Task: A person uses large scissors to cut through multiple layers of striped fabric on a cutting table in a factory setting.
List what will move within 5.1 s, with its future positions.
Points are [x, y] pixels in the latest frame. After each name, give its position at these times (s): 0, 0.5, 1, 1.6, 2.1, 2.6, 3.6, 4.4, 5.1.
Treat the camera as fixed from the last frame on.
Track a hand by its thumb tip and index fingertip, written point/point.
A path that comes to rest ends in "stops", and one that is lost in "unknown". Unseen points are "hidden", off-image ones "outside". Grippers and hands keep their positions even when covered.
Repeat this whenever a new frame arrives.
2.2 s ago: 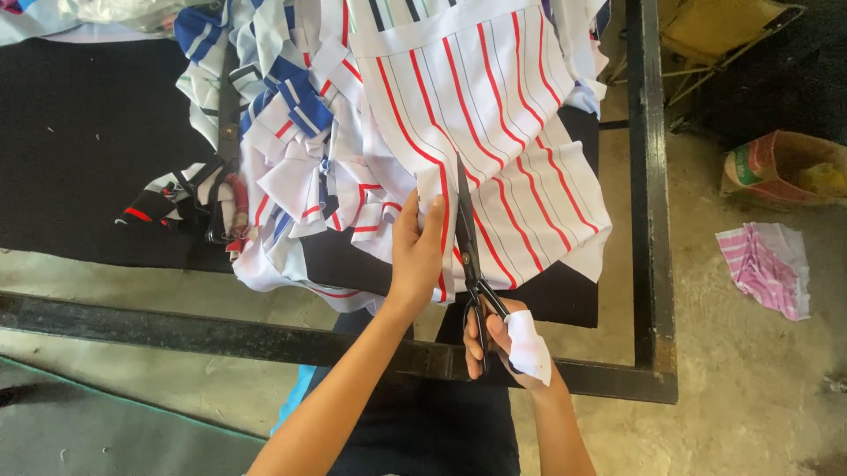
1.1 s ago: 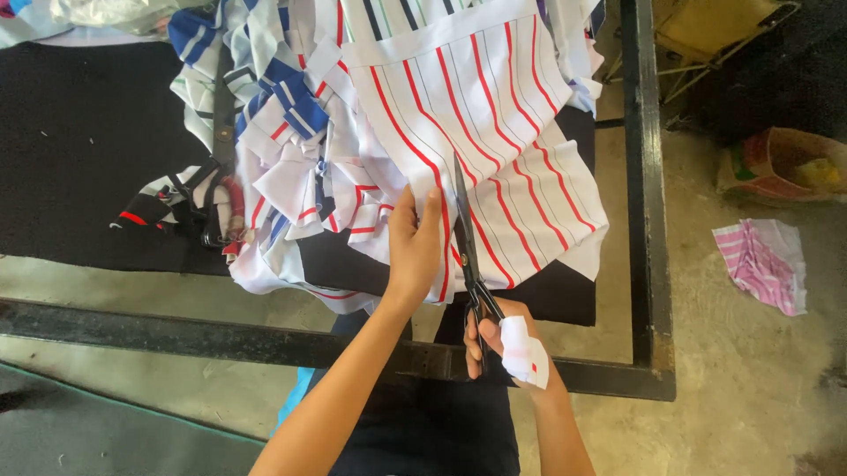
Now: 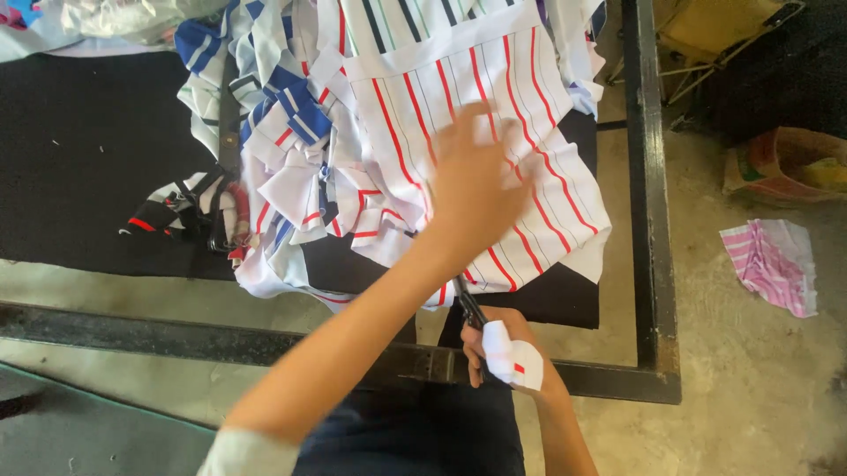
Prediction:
large black scissors: [464, 294] [461, 247] [473, 279] [466, 276] [466, 276] [464, 256] stops
white fabric panel with red stripes: [510, 152] [510, 176] [519, 192] [510, 181] stops
left hand: [532, 166]/[502, 165] [642, 235]/[645, 187] [484, 142]/[485, 98] [435, 186]/[414, 202] [423, 175]/[430, 183] [425, 186]/[433, 188] [435, 186]/[437, 191] [437, 185]/[436, 187] [444, 189]/[438, 192]
right hand: [463, 333]/[480, 349] [477, 332]/[483, 347] [486, 324]/[477, 351] [490, 332]/[475, 355] [483, 331]/[473, 354] [476, 305]/[457, 330] [459, 310]/[450, 329] [465, 307]/[462, 333] [466, 307]/[459, 326]

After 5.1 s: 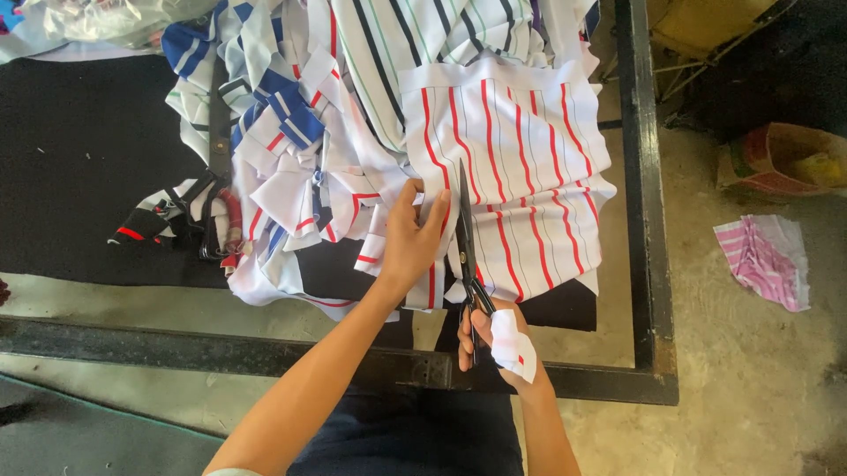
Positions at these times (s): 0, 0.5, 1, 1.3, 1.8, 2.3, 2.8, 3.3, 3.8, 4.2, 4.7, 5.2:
right hand: [463, 314]/[456, 332] [466, 312]/[466, 337] [467, 311]/[460, 335] [461, 315]/[458, 336] [467, 309]/[460, 338] [472, 308]/[464, 335] [467, 318]/[479, 331] stops

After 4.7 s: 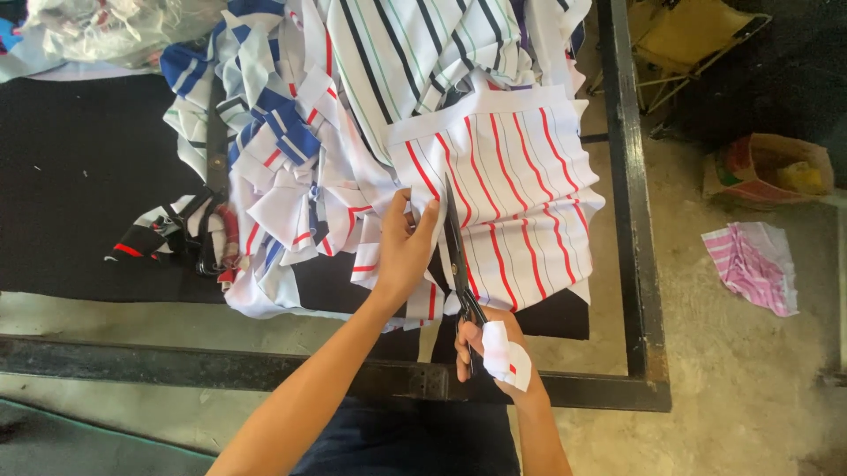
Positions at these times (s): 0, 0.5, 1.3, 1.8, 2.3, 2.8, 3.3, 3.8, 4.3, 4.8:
large black scissors: [458, 271] [457, 270] [456, 272] [458, 271] [455, 295] [461, 288] [476, 272] [463, 279] [460, 317] [464, 280]
white fabric panel with red stripes: [503, 204] [502, 205] [503, 207] [504, 207] [511, 212] [513, 226] [518, 219] stops
left hand: [434, 201]/[430, 199] [430, 196]/[426, 213] [424, 205]/[404, 181] [426, 203]/[406, 176] [558, 185]/[524, 153] [596, 188]/[583, 167] [437, 165]/[423, 195] [435, 162]/[426, 186] [418, 158]/[424, 171] [425, 160]/[425, 172]
right hand: [459, 326]/[472, 338] [458, 329]/[474, 339] [460, 331]/[467, 342] [459, 328]/[475, 341] [452, 326]/[461, 334] [456, 312]/[463, 343] [487, 318]/[473, 343] [488, 339]/[471, 357] [528, 391]/[491, 395] [476, 333]/[469, 351]

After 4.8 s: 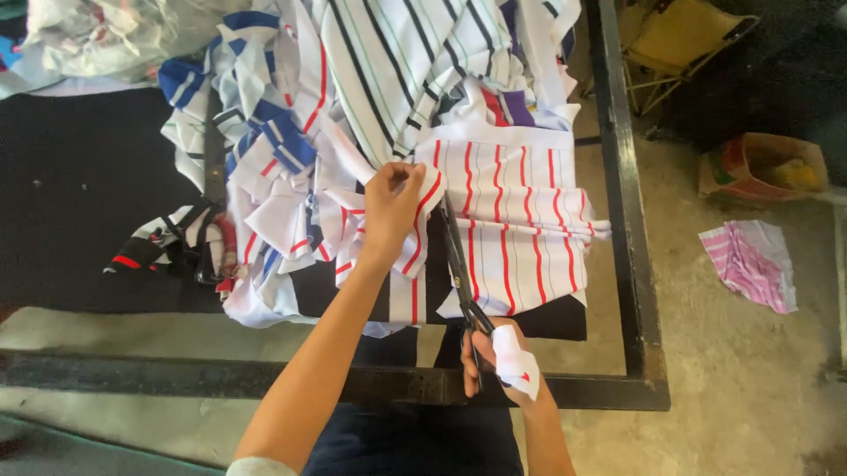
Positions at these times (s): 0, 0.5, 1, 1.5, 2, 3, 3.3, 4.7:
large black scissors: [461, 283] [467, 262] stops
left hand: [420, 165]/[420, 177] [416, 180]/[417, 192] [449, 203]/[430, 203] [452, 200]/[427, 196] [447, 198]/[423, 194] [452, 182]/[429, 183] [454, 183]/[430, 185] [449, 177]/[449, 189]
right hand: [473, 335]/[467, 354] [476, 299]/[462, 329] [464, 306]/[453, 327] [467, 300]/[461, 327] [469, 303]/[466, 328] [467, 308]/[462, 330] stops

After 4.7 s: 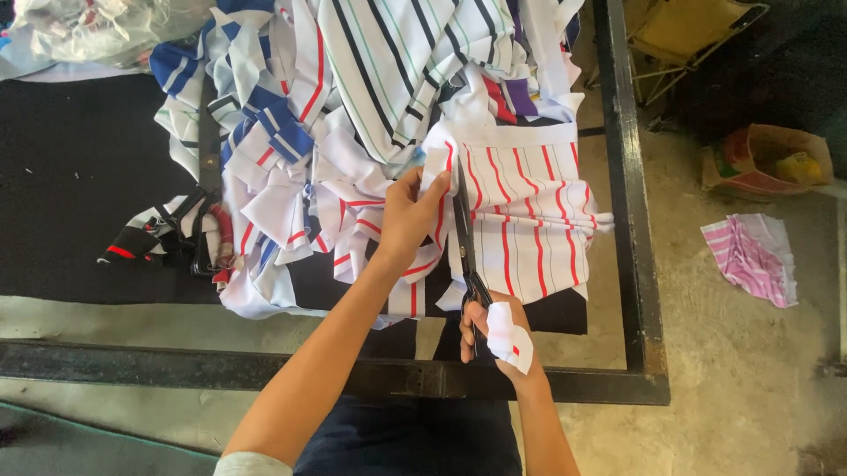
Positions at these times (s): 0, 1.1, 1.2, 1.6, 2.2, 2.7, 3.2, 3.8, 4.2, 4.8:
left hand: [449, 168]/[449, 180] [444, 179]/[440, 188] [447, 182]/[445, 188] [448, 188]/[448, 191] [447, 172]/[441, 180] [450, 176]/[429, 159] [459, 175]/[429, 153] [444, 175]/[434, 168] [444, 178]/[422, 165] [450, 178]/[427, 163]

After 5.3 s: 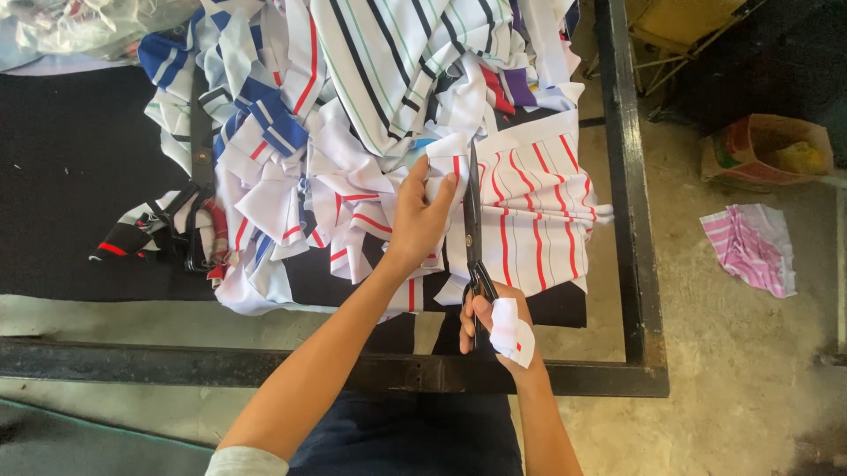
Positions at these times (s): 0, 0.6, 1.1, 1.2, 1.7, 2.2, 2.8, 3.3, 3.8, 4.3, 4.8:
large black scissors: [474, 242] [472, 241] [467, 244] [468, 244] [473, 241] [474, 241] [477, 239] [486, 237] [488, 234] [554, 216] [539, 217]
white fabric panel with red stripes: [523, 206] [522, 207] [522, 208] [521, 208] [524, 207] [523, 207] [523, 207] [522, 208] [522, 208] [517, 210] [505, 195]
narrow white fabric strip with one red stripe: hidden hidden hidden hidden hidden hidden hidden [442, 182] [441, 184] [406, 170] [406, 170]
left hand: [454, 174]/[427, 157] [452, 169]/[423, 164] [449, 166]/[425, 158] [450, 168]/[428, 160] [459, 174]/[434, 162] [464, 178]/[436, 163] [465, 184]/[435, 167] [465, 177]/[446, 161] [464, 174]/[438, 156] [472, 201]/[470, 176] [430, 74]/[428, 74]
right hand: [472, 294]/[466, 317] [469, 295]/[467, 316] [466, 298]/[463, 316] [468, 300]/[462, 317] [472, 296]/[464, 316] [472, 295]/[465, 316] [472, 299]/[467, 313] [477, 295]/[475, 315] [483, 293]/[479, 311] [547, 259]/[531, 277] [523, 252]/[522, 265]

